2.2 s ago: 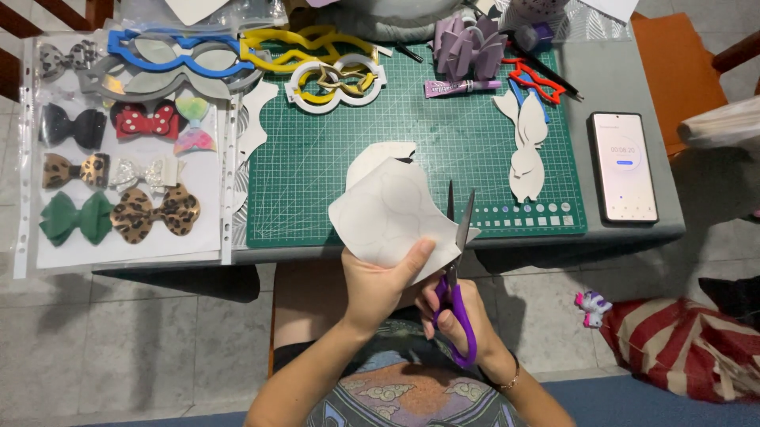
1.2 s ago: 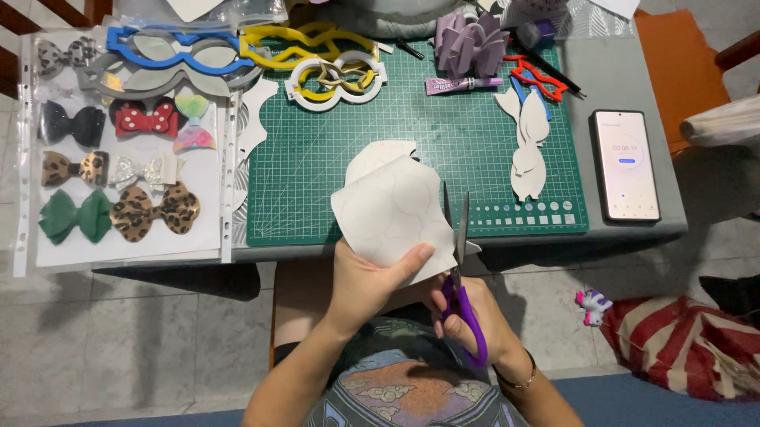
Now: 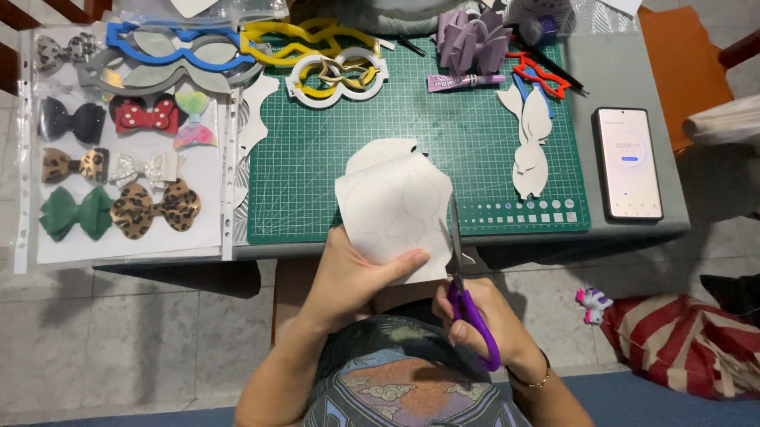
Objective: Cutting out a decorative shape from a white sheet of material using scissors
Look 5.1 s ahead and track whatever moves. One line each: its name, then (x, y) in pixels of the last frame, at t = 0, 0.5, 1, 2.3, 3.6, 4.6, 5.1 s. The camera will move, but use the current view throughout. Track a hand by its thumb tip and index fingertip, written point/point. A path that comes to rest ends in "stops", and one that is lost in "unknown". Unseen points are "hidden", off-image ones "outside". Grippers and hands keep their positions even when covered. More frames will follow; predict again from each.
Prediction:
white sheet with lilac reverse side: (395, 216) (399, 214) (404, 216) (419, 224) (418, 222) (414, 227) (415, 230)
left hand: (424, 259)/(412, 229) (430, 253)/(418, 217) (431, 257)/(420, 227) (430, 269)/(416, 247) (440, 257)/(415, 223) (433, 261)/(414, 231) (436, 263)/(416, 237)
right hand: (455, 329)/(453, 321) (458, 333)/(457, 324) (459, 334)/(461, 324) (475, 342)/(471, 322) (444, 327)/(467, 319) (430, 318)/(439, 318) (430, 316)/(441, 314)

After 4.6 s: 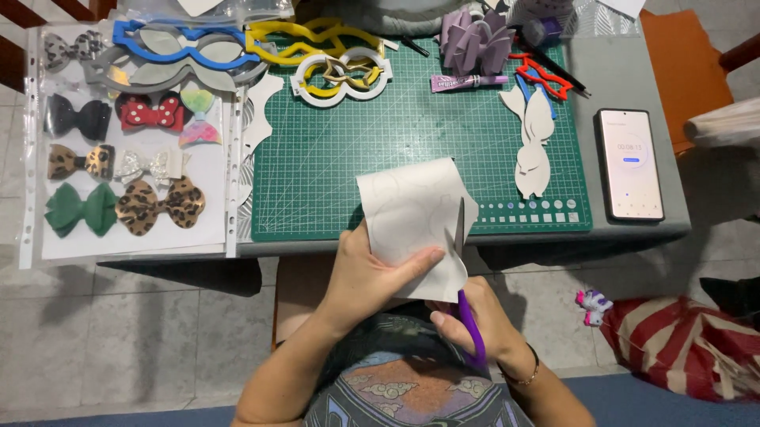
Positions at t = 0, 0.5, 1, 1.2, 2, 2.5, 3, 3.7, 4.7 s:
purple-handled scissors: (462, 282) (463, 283) (463, 285) (464, 285) (470, 251) (474, 242) (472, 237) (474, 247) (469, 273)
left hand: (436, 257)/(417, 228) (439, 259)/(419, 233) (441, 261)/(419, 240) (440, 260)/(419, 236) (453, 238)/(413, 205) (457, 237)/(413, 205) (457, 238)/(411, 205) (453, 249)/(411, 207) (435, 247)/(425, 223)
right hand: (432, 315)/(441, 315) (432, 313)/(442, 311) (432, 314)/(446, 309) (432, 311)/(449, 310) (432, 307)/(432, 292) (419, 299)/(424, 287) (412, 301)/(421, 292) (427, 305)/(441, 301) (443, 315)/(461, 314)

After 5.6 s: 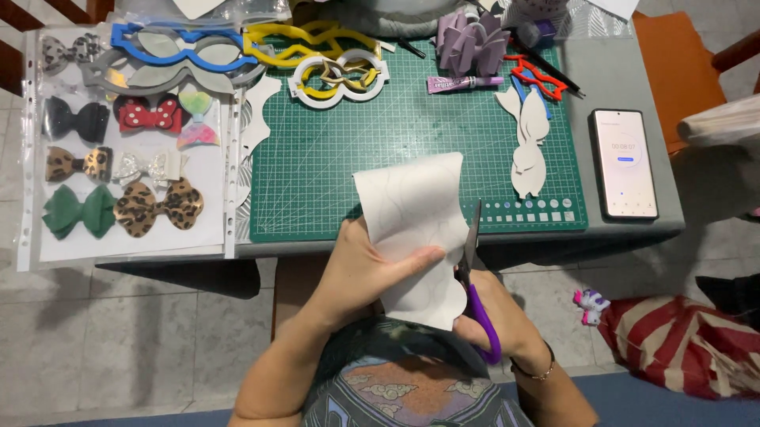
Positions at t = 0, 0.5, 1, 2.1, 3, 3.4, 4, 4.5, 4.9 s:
purple-handled scissors: (467, 279) (468, 282) (468, 282) (469, 287) (476, 291) (464, 284) (459, 285) (454, 280) (462, 281)
white sheet with lilac reverse side: (414, 232) (414, 230) (420, 226) (432, 228) (435, 230) (428, 231) (424, 230) (418, 222) (429, 223)
left hand: (439, 254)/(429, 224) (437, 258)/(430, 217) (436, 254)/(426, 222) (437, 265)/(423, 237) (436, 269)/(429, 236) (440, 259)/(429, 217) (438, 257)/(427, 224) (420, 248)/(411, 193) (422, 249)/(439, 170)
right hand: (445, 315)/(436, 300) (447, 319)/(471, 318) (447, 319)/(462, 310) (455, 328)/(469, 317) (467, 330)/(489, 322) (458, 332)/(455, 320) (444, 322)/(435, 318) (445, 327)/(449, 315) (459, 334)/(471, 309)

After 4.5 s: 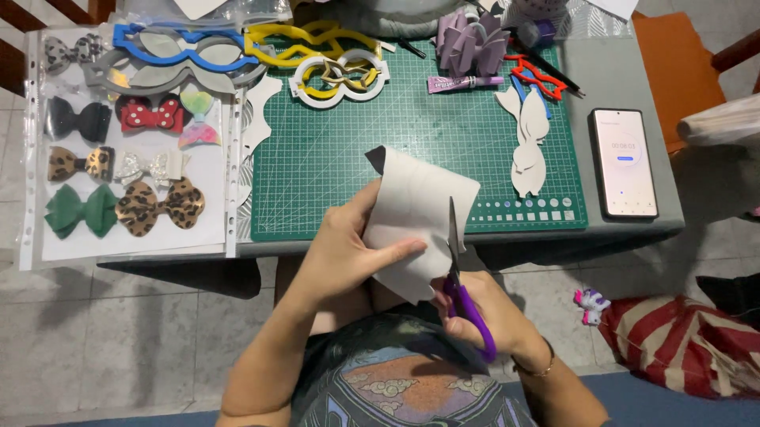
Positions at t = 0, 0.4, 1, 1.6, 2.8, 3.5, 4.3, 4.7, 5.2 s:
purple-handled scissors: (455, 278) (463, 279) (467, 282) (473, 274) (407, 266) (415, 270) (420, 273) (421, 275) (412, 273)
white sheet with lilac reverse side: (419, 219) (430, 221) (428, 222) (415, 227) (409, 211) stops
left hand: (421, 246)/(412, 191) (423, 246)/(440, 168) (423, 253)/(447, 172) (381, 180)/(402, 144) (383, 232)/(378, 252) (380, 236)/(364, 259) (384, 242)/(375, 261) (385, 243)/(367, 266) (392, 243)/(390, 256)
right hand: (446, 324)/(450, 313) (460, 331)/(472, 307) (466, 337)/(481, 311) (466, 330)/(480, 314) (414, 309)/(418, 308) (412, 312)/(425, 299) (422, 317)/(431, 303) (417, 317)/(435, 306) (415, 317)/(421, 309)

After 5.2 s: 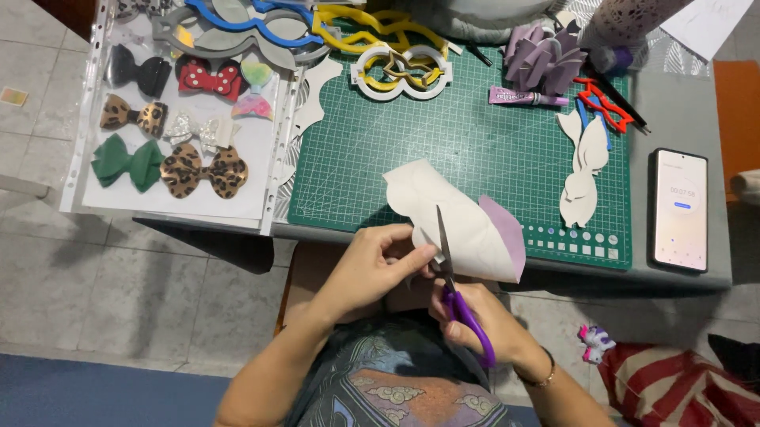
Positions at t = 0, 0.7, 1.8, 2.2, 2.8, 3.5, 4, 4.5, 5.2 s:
purple-handled scissors: (449, 285) (444, 286) (451, 286) (457, 287) (463, 290) (462, 286) (465, 289) (464, 293) (469, 298)
white sheet with lilac reverse side: (455, 225) (449, 225) (454, 222) (458, 223) (465, 225) (473, 228) (476, 230) (477, 235) (479, 239)
left hand: (434, 250)/(429, 263) (435, 256)/(432, 264) (440, 250)/(425, 275) (444, 255)/(404, 276) (448, 256)/(396, 268) (447, 250)/(426, 269) (450, 255)/(434, 269) (447, 253)/(434, 269) (448, 258)/(434, 276)
right hand: (450, 331)/(449, 322) (441, 321)/(428, 321) (444, 324)/(443, 324) (455, 333)/(450, 323) (458, 333)/(458, 330) (456, 331)/(452, 322) (462, 335)/(454, 325) (462, 340)/(462, 330) (463, 341)/(468, 334)

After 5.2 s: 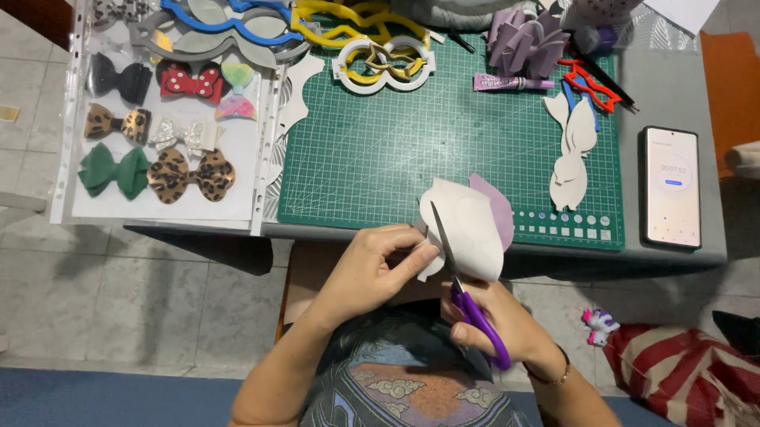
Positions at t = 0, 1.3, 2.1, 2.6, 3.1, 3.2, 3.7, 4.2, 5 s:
purple-handled scissors: (458, 287) (465, 285) (461, 287) (440, 293) (439, 292) (439, 289) (441, 293) (441, 294) (450, 283)
left hand: (435, 249)/(422, 267) (442, 263)/(438, 273) (435, 251)/(430, 263) (428, 255)/(422, 266) (426, 252)/(419, 256) (427, 248)/(419, 255) (430, 252)/(424, 261) (429, 251)/(424, 258) (435, 245)/(429, 251)
right hand: (452, 331)/(461, 323) (462, 333)/(479, 317) (457, 328)/(465, 322) (426, 325)/(430, 322) (422, 321)/(433, 323) (425, 320)/(432, 320) (425, 321)/(433, 321) (422, 320)/(433, 328) (434, 317)/(426, 315)

